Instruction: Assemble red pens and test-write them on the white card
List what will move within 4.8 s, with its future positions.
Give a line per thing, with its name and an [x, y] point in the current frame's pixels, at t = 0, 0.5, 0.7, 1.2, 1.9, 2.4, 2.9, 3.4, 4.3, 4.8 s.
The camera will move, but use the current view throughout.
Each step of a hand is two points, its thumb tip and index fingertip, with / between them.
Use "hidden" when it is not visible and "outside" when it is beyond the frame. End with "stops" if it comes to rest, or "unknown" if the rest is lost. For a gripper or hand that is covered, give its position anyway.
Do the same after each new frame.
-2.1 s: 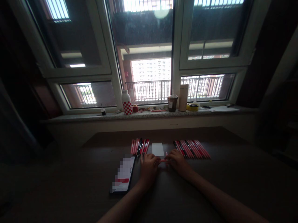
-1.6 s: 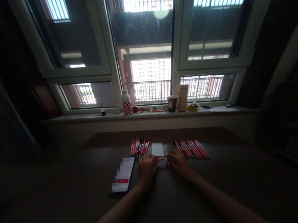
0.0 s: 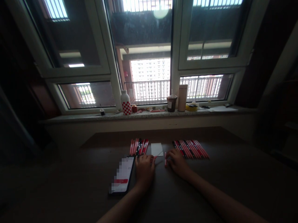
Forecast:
red pen: [155, 157] [155, 158] [155, 158] [155, 158] [158, 158] [161, 159] stops
short red pen end piece: [165, 164] [165, 163] [165, 159] [168, 154] [167, 156] hidden hidden hidden hidden hidden
left hand: [154, 158]/[154, 158] [154, 158]/[154, 158] [154, 159]/[154, 158] [154, 159]/[154, 158] [155, 160]/[156, 159] [156, 161]/[159, 159] [157, 161]/[159, 161] stops
right hand: [170, 161]/[166, 159] [165, 163]/[164, 162] [167, 159]/[165, 159] [170, 155]/[168, 155] [169, 156]/[167, 156] [166, 159]/[164, 158] [166, 160]/[164, 160] [166, 161]/[165, 162] stops

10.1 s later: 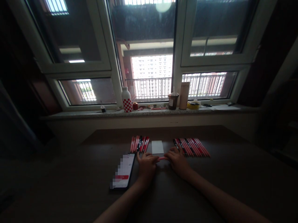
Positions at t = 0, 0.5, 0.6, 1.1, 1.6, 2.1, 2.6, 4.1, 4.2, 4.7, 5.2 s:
red pen: [162, 158] [162, 156] [162, 156] [166, 155] [172, 154] [175, 153] [175, 152] [176, 152] [176, 152] [175, 149] [177, 149]
white card: [157, 147] [157, 147] [157, 147] [157, 147] [157, 147] [158, 150] [158, 150] [158, 150] [158, 151] [158, 152] [160, 154]
left hand: [157, 159]/[161, 159] [157, 157]/[159, 157] [155, 157]/[158, 156] [154, 157]/[157, 156] [161, 161]/[159, 153] [160, 162]/[160, 158] stops
right hand: [166, 158]/[164, 158] [166, 157]/[165, 155] [167, 156]/[166, 155] [167, 157]/[169, 153] [178, 144]/[178, 146] [185, 140]/[180, 149] [185, 140]/[180, 149] [184, 141]/[183, 149] [185, 140]/[182, 148] [174, 147]/[175, 142] [172, 147]/[178, 147]

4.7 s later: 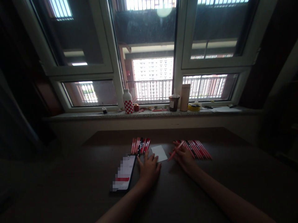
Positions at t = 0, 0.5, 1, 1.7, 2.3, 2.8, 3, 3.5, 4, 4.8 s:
white card: [159, 154] [161, 156] [163, 160] [164, 160] [168, 163] stops
left hand: [160, 163]/[160, 157] [159, 162]/[160, 160] [159, 163]/[161, 159] [160, 164]/[159, 157] [163, 168]/[162, 158] stops
right hand: [175, 149]/[176, 144] [174, 149]/[179, 149] [172, 150]/[170, 149] [172, 150]/[169, 150] [168, 154]/[168, 154] [169, 158]/[167, 158] [168, 157]/[166, 159] [167, 158]/[165, 159] [168, 158]/[166, 158] [169, 156]/[168, 157]

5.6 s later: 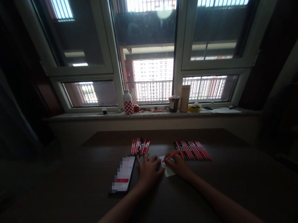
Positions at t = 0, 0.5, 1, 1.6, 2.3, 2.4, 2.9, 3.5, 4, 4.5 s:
red pen: [172, 155] [172, 155] [173, 154] [175, 153] [174, 152] [175, 152] [172, 153] [172, 152] [168, 152] [162, 159]
white card: [168, 166] [168, 166] [168, 166] [165, 163] [162, 160] [162, 159] [161, 158] [160, 156] stops
left hand: [164, 169]/[162, 161] [164, 169]/[162, 161] [164, 169]/[162, 161] [158, 164]/[158, 157] [158, 164]/[160, 162] [158, 164]/[160, 161] [160, 166]/[161, 163] [159, 165]/[159, 158] [156, 161]/[157, 152] [156, 160]/[158, 157]
right hand: [166, 159]/[165, 160] [167, 159]/[166, 160] [168, 158]/[167, 159] [170, 152]/[169, 156] [171, 153]/[173, 144] [171, 153]/[173, 143] [170, 156]/[178, 140] [171, 155]/[175, 141] [172, 155]/[166, 148] [169, 160]/[163, 158]

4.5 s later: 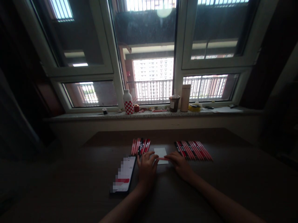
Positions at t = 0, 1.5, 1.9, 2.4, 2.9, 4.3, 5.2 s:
red pen: [163, 159] [168, 149] [172, 149] [172, 149] [174, 149] [176, 148] [179, 148]
left hand: [157, 160]/[159, 157] [160, 164]/[163, 159] [163, 166]/[163, 161] stops
right hand: [170, 160]/[164, 158] [175, 154]/[171, 151] [176, 153]/[173, 150] [175, 155]/[174, 152] [177, 155]/[175, 153] [178, 154]/[175, 151] [182, 153]/[180, 151]

